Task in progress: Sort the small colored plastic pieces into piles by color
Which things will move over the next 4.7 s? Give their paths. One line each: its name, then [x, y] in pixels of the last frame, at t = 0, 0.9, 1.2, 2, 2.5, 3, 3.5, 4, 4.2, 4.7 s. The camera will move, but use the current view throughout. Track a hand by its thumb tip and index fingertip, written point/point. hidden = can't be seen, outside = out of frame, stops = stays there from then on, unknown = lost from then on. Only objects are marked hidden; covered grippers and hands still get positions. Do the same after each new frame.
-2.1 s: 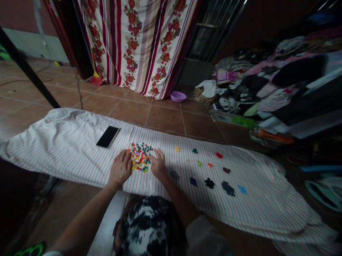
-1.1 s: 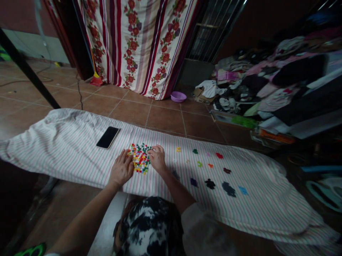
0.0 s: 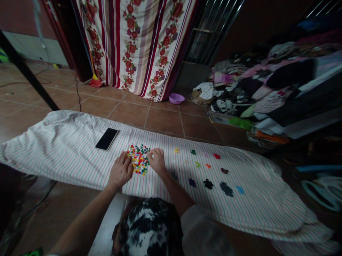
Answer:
small brown plastic piece: [149, 154] [151, 159] [161, 167] [226, 187] [226, 170] [225, 170] hidden hidden hidden hidden
left hand: [131, 165]/[132, 157] [130, 166]/[132, 158] [130, 168]/[131, 165] [128, 168]/[128, 169] [127, 167]/[126, 166] [128, 166]/[126, 166] [128, 165]/[128, 162] [129, 164]/[129, 158] stops
right hand: [150, 154]/[148, 156] [153, 160]/[153, 159] [164, 167]/[163, 168] [231, 188]/[228, 187] [231, 171]/[226, 170] [230, 174]/[223, 170] [226, 169]/[219, 163] [180, 169]/[173, 165] [162, 167]/[156, 163] [147, 160]/[142, 157]

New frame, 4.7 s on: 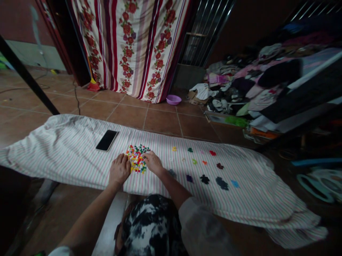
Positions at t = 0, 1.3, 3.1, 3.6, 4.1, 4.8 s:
right hand: [146, 159]/[142, 157] [150, 154]/[149, 153] unknown

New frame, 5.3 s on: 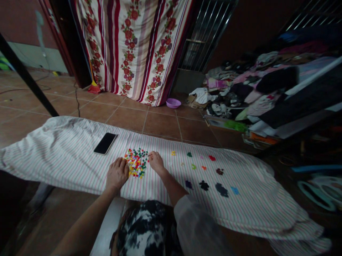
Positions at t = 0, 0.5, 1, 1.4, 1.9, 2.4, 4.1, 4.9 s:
small brown plastic piece: [149, 155] [150, 156] [150, 156] [153, 158] [174, 160] [220, 172] hidden hidden
right hand: [151, 157]/[148, 156] [152, 157]/[150, 156] [152, 157]/[150, 156] [153, 157]/[153, 156] [175, 159]/[175, 158] [222, 172]/[220, 170] [215, 172]/[213, 172] [149, 159]/[144, 158]

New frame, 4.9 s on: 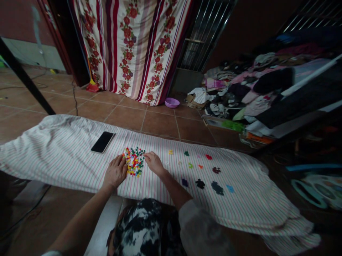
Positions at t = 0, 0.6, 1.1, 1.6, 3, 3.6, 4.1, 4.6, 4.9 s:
small brown plastic piece: hidden [140, 151] [141, 151] [151, 154] hidden hidden hidden hidden hidden
left hand: [126, 165]/[126, 159] [126, 166]/[127, 160] [126, 166]/[127, 160] [126, 167]/[127, 161] [124, 170]/[126, 168] [124, 170]/[126, 167] [126, 167]/[126, 160] stops
right hand: [146, 158]/[142, 156] [142, 156]/[139, 155] [142, 153]/[140, 153] [151, 152]/[151, 153] unknown

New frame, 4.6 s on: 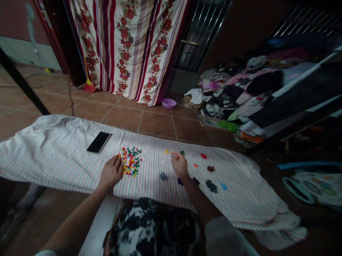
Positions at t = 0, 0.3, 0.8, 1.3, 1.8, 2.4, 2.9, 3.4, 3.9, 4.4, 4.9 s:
small brown plastic piece: hidden hidden hidden [140, 152] [142, 154] [161, 154] [200, 165] [213, 170] [213, 170] hidden hidden
left hand: [123, 166]/[122, 160] [123, 165]/[122, 159] [123, 166]/[122, 159] [123, 166]/[123, 159] [123, 165]/[122, 159] [122, 167]/[123, 162] [121, 169]/[122, 167] [122, 169]/[123, 165] [121, 169]/[122, 165] [122, 168]/[123, 164] [117, 165]/[121, 159]
right hand: [174, 158]/[171, 155] [150, 156]/[147, 154] [142, 153]/[140, 152] [141, 155]/[139, 154] [144, 155]/[142, 154] [162, 156]/[159, 154] [201, 166]/[200, 164] [217, 172]/[213, 169] [214, 172]/[212, 169] unknown

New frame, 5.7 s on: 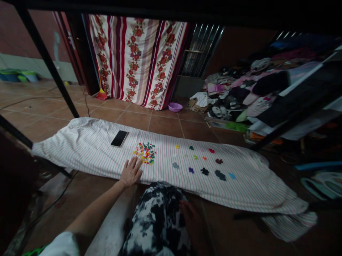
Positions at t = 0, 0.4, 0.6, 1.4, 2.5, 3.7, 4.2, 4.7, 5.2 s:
small plastic piece: hidden hidden hidden hidden hidden [147, 145] [148, 149] [173, 154] [189, 156]
left hand: [140, 170]/[141, 161] [147, 166]/[149, 157] [147, 162]/[148, 154] [153, 167]/[155, 159] [139, 156]/[137, 149] stops
right hand: [182, 204]/[179, 203] [182, 206]/[179, 204] [184, 208]/[181, 206] [176, 203]/[172, 201] [170, 180]/[167, 181] [148, 146]/[146, 147] [149, 151]/[147, 149] [175, 154]/[173, 153] [192, 158]/[191, 157]

